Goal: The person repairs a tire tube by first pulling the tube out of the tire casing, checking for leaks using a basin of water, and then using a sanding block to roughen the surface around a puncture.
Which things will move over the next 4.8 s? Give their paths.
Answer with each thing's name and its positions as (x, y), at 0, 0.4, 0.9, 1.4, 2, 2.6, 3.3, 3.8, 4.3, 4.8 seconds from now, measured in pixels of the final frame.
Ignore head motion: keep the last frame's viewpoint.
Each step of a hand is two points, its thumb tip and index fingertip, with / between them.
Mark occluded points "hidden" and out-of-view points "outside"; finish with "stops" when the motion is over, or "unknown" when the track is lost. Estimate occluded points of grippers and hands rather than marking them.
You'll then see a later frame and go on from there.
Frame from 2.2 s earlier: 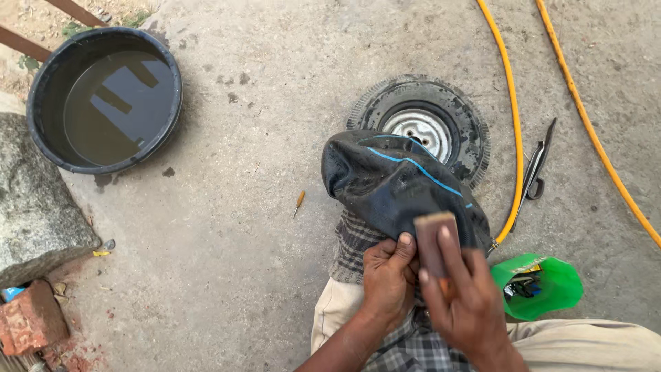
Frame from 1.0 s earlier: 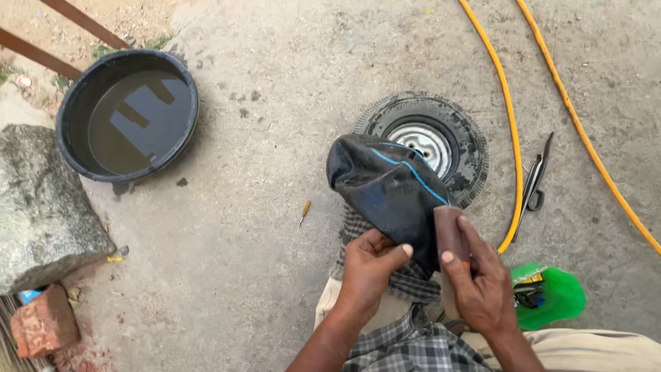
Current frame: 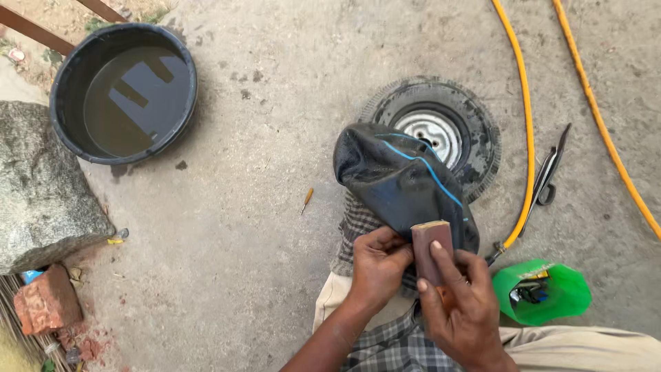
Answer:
black inner tube with blue stripe: (401, 184) (400, 189) (388, 184) (405, 197) (391, 183) (398, 183) (391, 195) (397, 175) (397, 184) (407, 201)
sanding block: (434, 256) (433, 263) (428, 220) (441, 261) (441, 176) (438, 258) (442, 186) (440, 211) (444, 190) (479, 229)
right hand: (430, 255)/(444, 213) (428, 262)/(441, 222) (425, 249)/(437, 212) (431, 272)/(441, 238) (440, 227)/(453, 192) (433, 257)/(445, 221) (439, 215)/(451, 183) (434, 239)/(445, 204) (442, 230)/(454, 199) (454, 237)/(473, 205)

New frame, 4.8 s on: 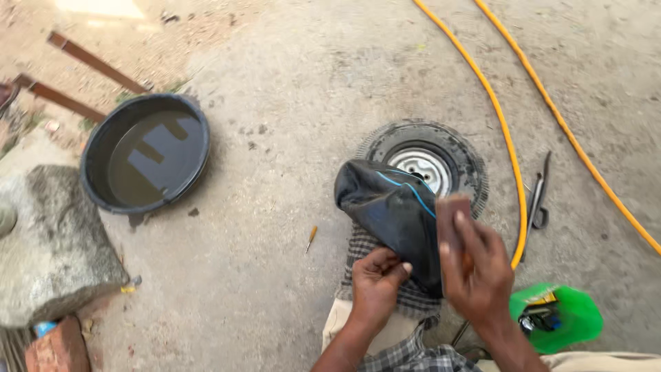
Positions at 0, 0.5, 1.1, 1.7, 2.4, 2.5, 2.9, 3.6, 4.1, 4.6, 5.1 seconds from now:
black inner tube with blue stripe: (395, 214) (396, 199) (383, 198) (386, 196) (376, 211) (377, 207) (379, 210) (379, 218) (381, 206) (386, 203) (390, 204)
sanding block: (454, 229) (423, 261) (424, 211) (421, 244) (415, 204) (419, 241) (417, 246) (421, 216) (420, 249) (418, 255) (423, 256)
left hand: (408, 257)/(409, 251) (407, 256)/(409, 253) (408, 257)/(410, 246) (401, 255)/(403, 241) (396, 260)/(397, 246) (392, 261)/(393, 246) (395, 266)/(397, 251) (401, 270)/(404, 257) (397, 269)/(403, 257) (400, 270)/(403, 262) (399, 262)/(400, 250)
right hand: (435, 240)/(446, 208) (424, 259)/(434, 229) (430, 242)/(437, 216) (423, 246)/(430, 216) (411, 233)/(415, 202) (413, 246)/(417, 215) (413, 249)/(417, 217) (412, 235)/(416, 207) (414, 250)/(419, 220) (412, 261)/(417, 232) (432, 272)/(435, 242)

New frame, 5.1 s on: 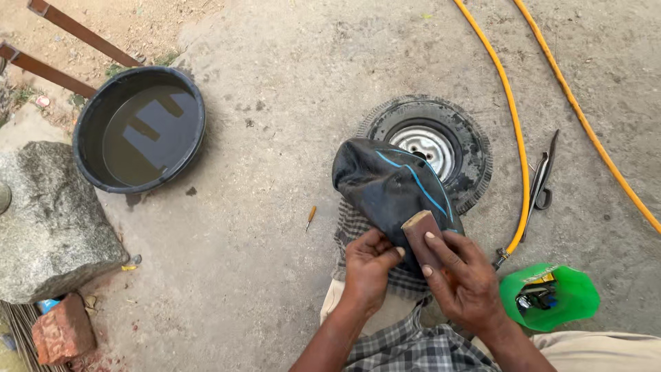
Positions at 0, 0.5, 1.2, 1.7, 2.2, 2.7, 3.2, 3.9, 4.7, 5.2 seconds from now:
black inner tube with blue stripe: (395, 191) (382, 194) (385, 200) (398, 194) (390, 194) (405, 200) (385, 188) (397, 195) (399, 192) (390, 188)
sanding block: (427, 244) (415, 229) (431, 222) (431, 245) (427, 234) (434, 260) (423, 218) (428, 258) (429, 257) (422, 230)
left hand: (402, 250)/(403, 237) (400, 255)/(404, 235) (402, 255)/(408, 237) (407, 255)/(409, 241) (408, 254)/(410, 243) (409, 250)/(411, 243) (411, 258)/(411, 252) stops
right hand: (435, 260)/(439, 230) (412, 241)/(412, 210) (420, 231)/(421, 200) (433, 251)/(438, 219) (419, 245)/(424, 214) (426, 268)/(433, 238) (423, 239)/(430, 209) (426, 256)/(436, 225) (426, 257)/(434, 226) (418, 253)/(424, 222)

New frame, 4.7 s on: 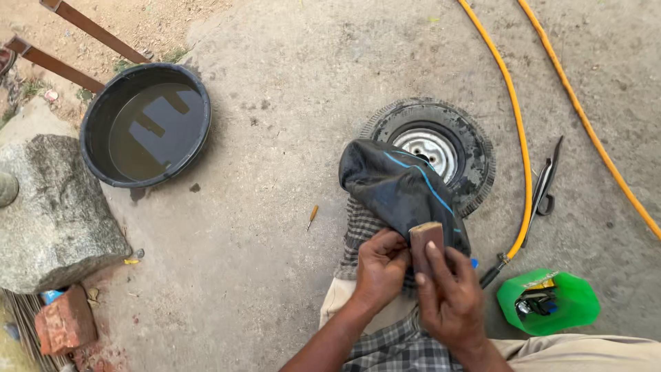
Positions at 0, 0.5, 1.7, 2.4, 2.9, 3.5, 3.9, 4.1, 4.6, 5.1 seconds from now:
black inner tube with blue stripe: (401, 191) (392, 187) (398, 194) (401, 189) (394, 184) (394, 205) (392, 206) (393, 210) (398, 210) (394, 198)
sanding block: (429, 255) (423, 228) (432, 242) (438, 242) (425, 230) (446, 234) (436, 240) (436, 245) (498, 262) (471, 251)
left hand: (412, 256)/(412, 254) (409, 256)/(412, 251) (411, 261)/(413, 259) (414, 255)/(414, 250) (408, 254)/(411, 247) (403, 258)/(400, 232) (402, 260)/(400, 233) (397, 261)/(396, 234) (393, 257)/(392, 238) (400, 253)/(397, 234)
right hand: (426, 255)/(435, 225) (418, 251)/(425, 221) (428, 247)/(435, 218) (434, 244)/(441, 215) (424, 240)/(432, 210) (452, 245)/(466, 220) (446, 246)/(449, 229) (450, 252)/(453, 236) (524, 251)/(494, 241) (475, 251)/(478, 233)

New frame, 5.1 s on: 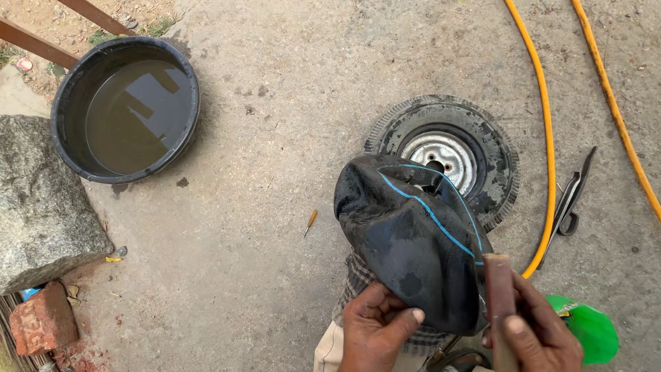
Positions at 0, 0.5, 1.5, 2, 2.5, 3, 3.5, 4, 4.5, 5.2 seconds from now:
black inner tube with blue stripe: (413, 238) (415, 233) (414, 227) (418, 231) (416, 228) (387, 224) (386, 242) (399, 236) (391, 224) (409, 225)
sanding block: (501, 305) (448, 319) (493, 253) (470, 316) (454, 310) (425, 258) (434, 254) (443, 295) (427, 259) (456, 283)
left hand: (418, 313)/(414, 283) (425, 310)/(431, 303) (430, 305)/(432, 304) (426, 308)/(428, 301) (425, 312)/(431, 298) (418, 316)/(424, 301) (413, 315)/(418, 299) (416, 319)/(423, 295) (423, 322)/(432, 306) (422, 313)/(430, 294)
right hand: (508, 311)/(508, 280) (437, 329)/(454, 295) (470, 279)/(491, 246) (463, 317)/(482, 280) (447, 319)/(460, 285) (432, 300)/(437, 266) (430, 289)/(435, 254) (448, 299)/(457, 265) (437, 296)/(438, 262) (445, 300)/(454, 265)

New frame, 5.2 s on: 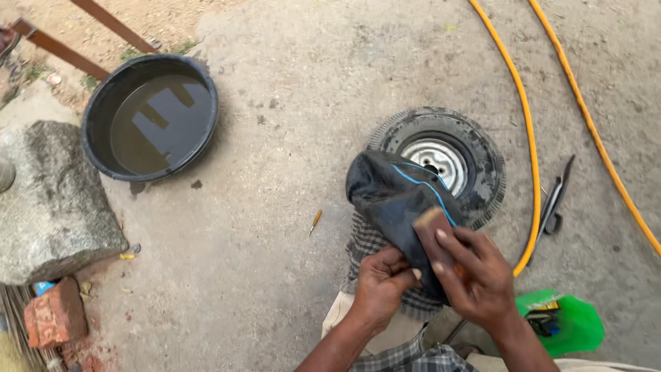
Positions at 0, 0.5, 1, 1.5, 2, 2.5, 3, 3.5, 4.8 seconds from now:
black inner tube with blue stripe: (401, 205) (387, 205) (408, 201) (402, 206) (390, 199) (396, 215) (408, 209) (406, 197) (397, 219)
sanding block: (439, 240) (417, 209) (438, 262) (435, 265) (420, 227) (450, 219) (440, 266) (438, 242) (450, 218)
left hand: (416, 278)/(422, 261) (416, 274)/(422, 256) (416, 270)/(418, 262) (410, 276)/(415, 269) (410, 280)/(414, 273) (417, 280)/(416, 278) (416, 278)/(421, 273) (418, 274)/(421, 270) (412, 269)/(414, 265)
right hand: (432, 256)/(435, 224) (421, 245)/(426, 213) (430, 287)/(438, 255) (425, 275)/(429, 246) (421, 260)/(426, 232) (434, 254)/(441, 225) (431, 264)/(437, 232) (434, 257)/(442, 227) (429, 245)/(438, 213)

